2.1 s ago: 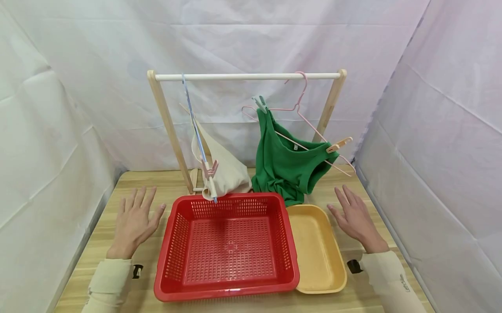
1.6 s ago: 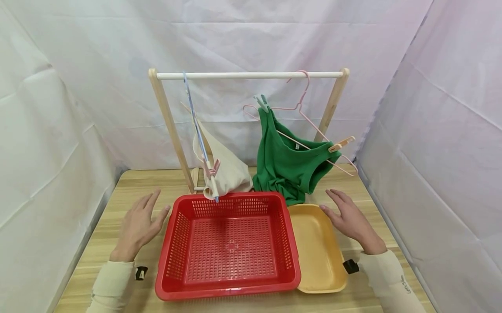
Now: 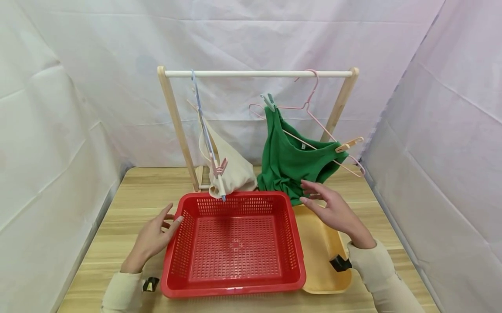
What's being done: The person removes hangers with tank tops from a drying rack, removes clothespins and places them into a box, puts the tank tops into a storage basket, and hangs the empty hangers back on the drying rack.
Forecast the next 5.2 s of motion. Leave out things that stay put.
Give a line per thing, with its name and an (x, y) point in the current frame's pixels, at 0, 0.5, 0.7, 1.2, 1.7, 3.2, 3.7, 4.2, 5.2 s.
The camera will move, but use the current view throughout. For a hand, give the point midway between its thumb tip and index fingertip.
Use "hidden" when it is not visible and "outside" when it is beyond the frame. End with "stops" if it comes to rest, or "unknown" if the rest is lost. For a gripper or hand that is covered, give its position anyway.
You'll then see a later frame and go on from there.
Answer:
blue wire hanger: (201, 117) (201, 117) (201, 117) (201, 117) (201, 117) (201, 117) (203, 116) (204, 116) (212, 110)
cream tank top: (229, 164) (229, 164) (229, 164) (229, 164) (229, 164) (222, 152) (222, 153) (217, 153) (215, 157)
beige clothespin: (194, 106) (194, 106) (194, 106) (194, 106) (194, 106) (194, 105) (194, 105) (196, 103) (199, 97)
pink clothespin: (220, 167) (220, 167) (220, 167) (220, 167) (220, 167) (221, 167) (222, 166) (225, 164) (235, 160)
right hand: (302, 193) (293, 191) (288, 190) (270, 188) (249, 185) (206, 170) (215, 174) (213, 170) (221, 163)

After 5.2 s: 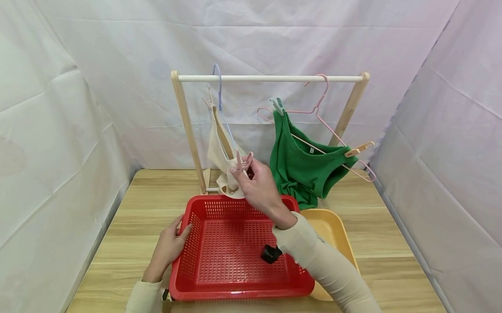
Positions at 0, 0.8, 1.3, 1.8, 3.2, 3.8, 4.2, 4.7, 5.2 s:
blue wire hanger: (221, 113) (230, 108) (230, 111) (233, 116) (245, 130) (245, 140) (249, 141) (261, 136) (278, 138)
cream tank top: (224, 160) (230, 166) (233, 172) (237, 181) (247, 195) (249, 205) (251, 210) (254, 210) (261, 207)
beige clothespin: (209, 100) (212, 98) (210, 101) (206, 104) (203, 115) (193, 127) (190, 125) (192, 118) (209, 122)
pink clothespin: (244, 163) (260, 162) (266, 167) (275, 175) (305, 200) (314, 211) (324, 218) (340, 219) (350, 211)
right hand: (232, 166) (245, 168) (251, 176) (261, 188) (286, 208) (294, 220) (304, 227) (320, 229) (330, 219)

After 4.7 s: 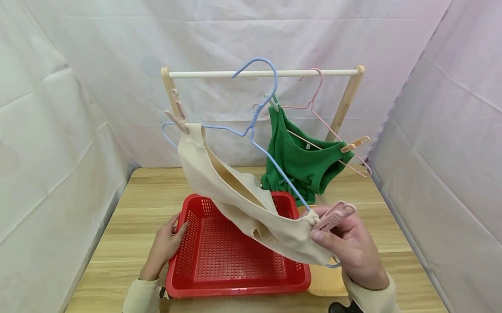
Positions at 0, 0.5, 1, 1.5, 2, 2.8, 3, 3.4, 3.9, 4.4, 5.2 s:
blue wire hanger: (251, 133) (269, 135) (282, 138) (286, 141) (288, 142) (291, 145) (291, 146) (290, 148) (288, 149) (287, 151) (284, 156)
cream tank top: (246, 209) (253, 205) (260, 206) (263, 207) (265, 206) (266, 207) (266, 207) (267, 206) (265, 205) (265, 207) (265, 217)
beige clothespin: (178, 116) (197, 119) (212, 121) (219, 124) (223, 125) (233, 129) (237, 129) (240, 132) (241, 134) (237, 135) (225, 139)
pink clothespin: (333, 217) (343, 208) (346, 207) (346, 206) (346, 206) (344, 204) (341, 203) (336, 200) (333, 199) (331, 201) (333, 206)
left hand: (185, 219) (186, 219) (187, 219) (189, 209) (213, 203) (219, 203) (218, 202) (218, 197) (218, 189) (222, 188) (226, 203)
right hand: (311, 227) (322, 216) (328, 214) (330, 214) (330, 213) (328, 213) (325, 211) (321, 209) (318, 207) (318, 211) (319, 215)

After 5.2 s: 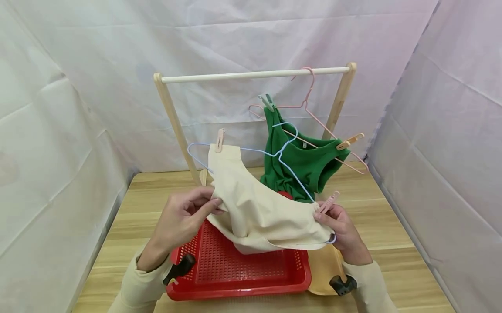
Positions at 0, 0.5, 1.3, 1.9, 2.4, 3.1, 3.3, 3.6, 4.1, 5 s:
blue wire hanger: (279, 156) (279, 159) (279, 164) (278, 167) (277, 166) (272, 165) (269, 167) (262, 172) (258, 175) (252, 184)
cream tank top: (260, 217) (261, 222) (263, 231) (263, 243) (259, 239) (254, 234) (253, 233) (250, 234) (248, 234) (245, 238)
beige clothespin: (220, 141) (216, 145) (213, 148) (210, 156) (212, 154) (211, 156) (209, 158) (204, 166) (202, 171) (201, 181)
pink clothespin: (329, 203) (332, 206) (335, 211) (335, 213) (332, 212) (327, 211) (324, 212) (318, 213) (313, 213) (307, 213)
left hand: (220, 204) (225, 216) (230, 230) (232, 227) (225, 217) (220, 212) (218, 213) (215, 219) (211, 223) (204, 232)
right hand: (315, 213) (319, 217) (322, 222) (324, 225) (320, 224) (315, 223) (314, 224) (311, 225) (308, 225) (300, 227)

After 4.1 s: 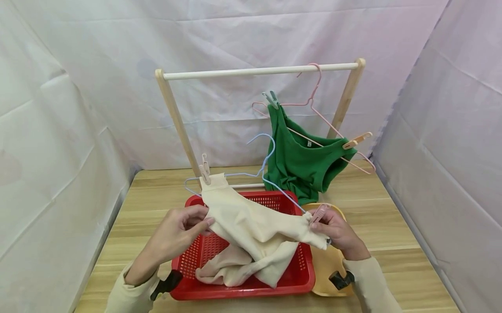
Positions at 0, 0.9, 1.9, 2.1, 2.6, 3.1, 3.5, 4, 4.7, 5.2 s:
blue wire hanger: (262, 175) (255, 183) (256, 184) (256, 184) (257, 185) (256, 184) (256, 183) (255, 184) (254, 187) (253, 187)
beige clothespin: (205, 170) (204, 180) (208, 183) (208, 183) (209, 184) (208, 184) (208, 184) (208, 187) stops
pink clothespin: (318, 214) (312, 214) (309, 212) stops
left hand: (214, 224) (207, 233) (194, 222) (191, 220) (184, 216) (182, 215) (183, 212) (190, 204) (201, 188) (202, 182)
right hand: (313, 226) (305, 228) (300, 225) stops

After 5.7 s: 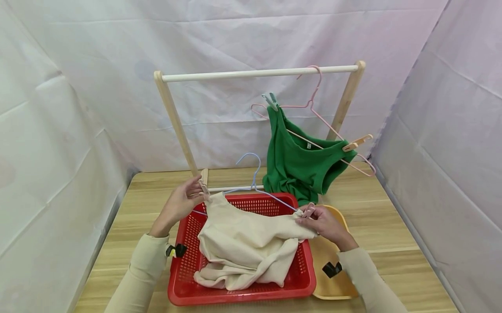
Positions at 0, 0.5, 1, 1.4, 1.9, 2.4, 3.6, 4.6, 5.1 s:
cream tank top: (248, 245) (247, 245) (247, 244) (247, 244) (247, 244) (248, 245) (249, 244) (254, 251) (238, 235)
beige clothespin: (205, 191) (204, 190) (203, 191) (203, 191) (202, 194) (202, 194) (245, 202) (286, 216) (304, 227)
left hand: (203, 186) (204, 190) (205, 194) (206, 195) (204, 196) (205, 195) (248, 207) (291, 221) (312, 233)

